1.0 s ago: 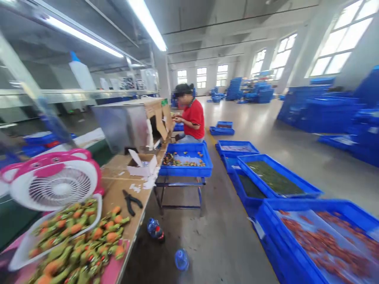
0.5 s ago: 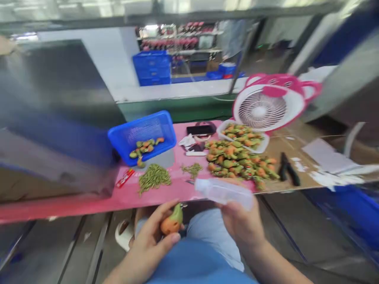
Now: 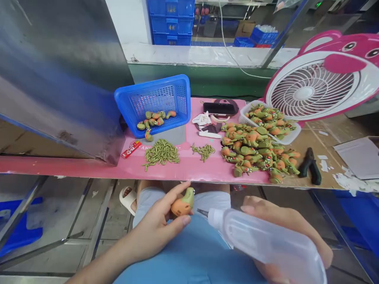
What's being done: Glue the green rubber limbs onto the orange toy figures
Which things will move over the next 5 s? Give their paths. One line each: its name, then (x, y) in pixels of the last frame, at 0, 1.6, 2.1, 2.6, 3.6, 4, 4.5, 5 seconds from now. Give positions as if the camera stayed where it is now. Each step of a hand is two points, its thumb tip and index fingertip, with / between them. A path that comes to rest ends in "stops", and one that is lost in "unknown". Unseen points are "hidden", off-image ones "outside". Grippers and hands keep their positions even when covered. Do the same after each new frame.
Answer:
orange and green toy figure: (182, 204) (181, 202) (181, 201) (181, 202) (151, 191) (154, 193) (155, 195) (161, 195)
translucent glue bottle: (269, 244) (239, 223) (237, 222) (235, 220) (189, 130) stops
left hand: (188, 216)/(190, 183) (185, 211)/(187, 183) (186, 210)/(186, 182) (185, 211)/(187, 182) (154, 190)/(153, 177) (157, 192)/(157, 179) (158, 195)/(158, 179) (166, 199)/(167, 178)
right hand: (281, 267)/(249, 210) (242, 231)/(230, 208) unknown

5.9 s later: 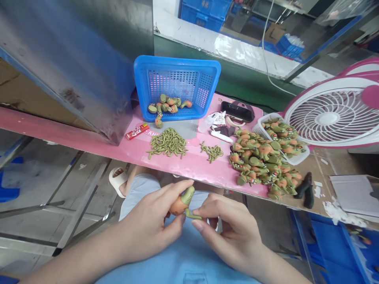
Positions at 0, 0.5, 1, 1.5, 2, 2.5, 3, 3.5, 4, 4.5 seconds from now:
orange and green toy figure: (181, 202) (182, 203) (183, 204) (182, 205) (182, 207) (182, 208) (182, 207) (179, 198) (171, 202) (177, 205)
long green rubber limb: (193, 215) (191, 214) (191, 216) (191, 216) (192, 218) (192, 217) (193, 214) (189, 189) (181, 192) hidden
left hand: (178, 211)/(195, 183) (178, 212)/(193, 184) (177, 212)/(193, 185) (177, 215)/(194, 188) (178, 218)/(194, 189) (178, 217)/(194, 189) (182, 219)/(196, 192) (186, 198)/(181, 189) (171, 189)/(172, 196) (179, 184)/(180, 201)
right hand: (195, 218)/(196, 224) (194, 215)/(193, 221) (194, 217)/(192, 222) (194, 218)/(193, 225) (194, 219)/(195, 228) (194, 219)/(195, 227) (193, 221)/(205, 230) (211, 144)/(214, 142) (194, 181)/(195, 195) (189, 194)/(196, 213)

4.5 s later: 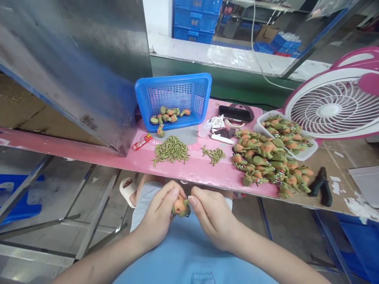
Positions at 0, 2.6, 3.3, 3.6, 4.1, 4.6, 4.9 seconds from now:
orange and green toy figure: (181, 206) (170, 212) (183, 211) (183, 211) (177, 195) (171, 193) (164, 198)
translucent glue bottle: (204, 129) (204, 129) (204, 129) (204, 129) (204, 129) (201, 131) (203, 176)
long green rubber limb: hidden (182, 205) (183, 195) (184, 192) (184, 186) (174, 182) (168, 186)
left hand: (181, 187)/(184, 202) (168, 192)/(176, 204) (182, 191)/(185, 206) (181, 192)/(185, 207) (175, 184)/(179, 189) (168, 185)/(173, 190) (162, 182)/(162, 193)
right hand: (190, 195)/(199, 212) (198, 211)/(192, 210) (192, 200)/(201, 222) (193, 201)/(199, 221) (222, 143)/(214, 148) (196, 127)/(198, 128) (204, 178)/(203, 171)

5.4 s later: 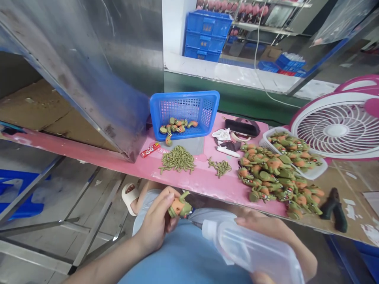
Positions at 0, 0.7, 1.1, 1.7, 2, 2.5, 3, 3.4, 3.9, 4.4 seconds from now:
orange and green toy figure: (179, 207) (180, 213) (180, 213) (180, 213) (180, 212) (181, 212) (182, 212) (179, 204) (160, 187) (158, 197)
translucent glue bottle: (255, 251) (239, 253) (237, 253) (240, 254) (241, 254) (240, 251) (234, 249) (225, 229) (214, 147) (210, 138)
long green rubber limb: (184, 195) (187, 201) (187, 202) (187, 202) (187, 201) (188, 201) (188, 202) (184, 194) (162, 177) (161, 186)
left hand: (178, 191)/(178, 201) (177, 196)/(180, 206) (177, 196)/(180, 207) (177, 197)/(179, 206) (178, 197)/(180, 206) (179, 197)/(181, 207) (179, 197)/(182, 207) (179, 193)/(180, 199) (160, 177)/(160, 186) (158, 185)/(160, 193)
right hand: (257, 272)/(236, 222) (245, 273)/(234, 226) (244, 268)/(234, 232) (243, 271)/(233, 235) (244, 273)/(232, 239) (243, 261)/(236, 231) (236, 262)/(229, 234) (228, 239)/(222, 213) (206, 145)/(210, 143) (210, 152)/(210, 151)

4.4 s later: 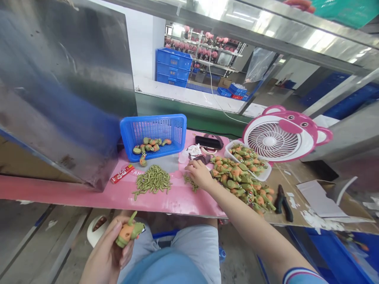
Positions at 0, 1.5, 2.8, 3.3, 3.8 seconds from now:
orange and green toy figure: (129, 233) (127, 246) hidden hidden (285, 267)
long green rubber limb: (132, 218) (129, 233) hidden hidden (286, 258)
short green rubber limb: hidden hidden (349, 272) outside outside
left hand: (128, 219)/(132, 226) (127, 237)/(128, 243) unknown
right hand: (185, 170)/(186, 168) (177, 237)/(170, 241) (362, 283)/(347, 275) outside outside

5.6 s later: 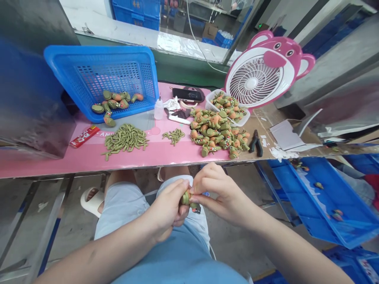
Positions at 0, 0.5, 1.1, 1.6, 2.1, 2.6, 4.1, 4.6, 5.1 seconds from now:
orange and green toy figure: (189, 199) (176, 178) (181, 173) (183, 170) (147, 173) (133, 170) (129, 165) (152, 158) (177, 164)
long green rubber limb: hidden (182, 166) (184, 162) (187, 159) (145, 161) (134, 159) (122, 157) (145, 149) (172, 155)
short green rubber limb: (191, 193) (175, 174) (178, 172) (179, 169) hidden hidden (123, 171) (145, 161) (170, 168)
crumpled white tissue: (172, 103) (172, 103) (172, 103) (172, 103) (165, 108) (170, 174) (166, 115) stops
left hand: (188, 180)/(189, 195) (178, 159)/(177, 174) (176, 169)/(182, 173) (180, 174)/(182, 163) (149, 172)/(145, 169) (136, 176)/(133, 165) (125, 173)/(123, 161) (152, 166)/(149, 152) (173, 172)/(172, 155)
right hand: (187, 194)/(195, 199) (183, 186)/(184, 186) (187, 175)/(189, 183) (187, 180)/(189, 184) (163, 102)/(165, 100) (169, 159)/(161, 157) unknown

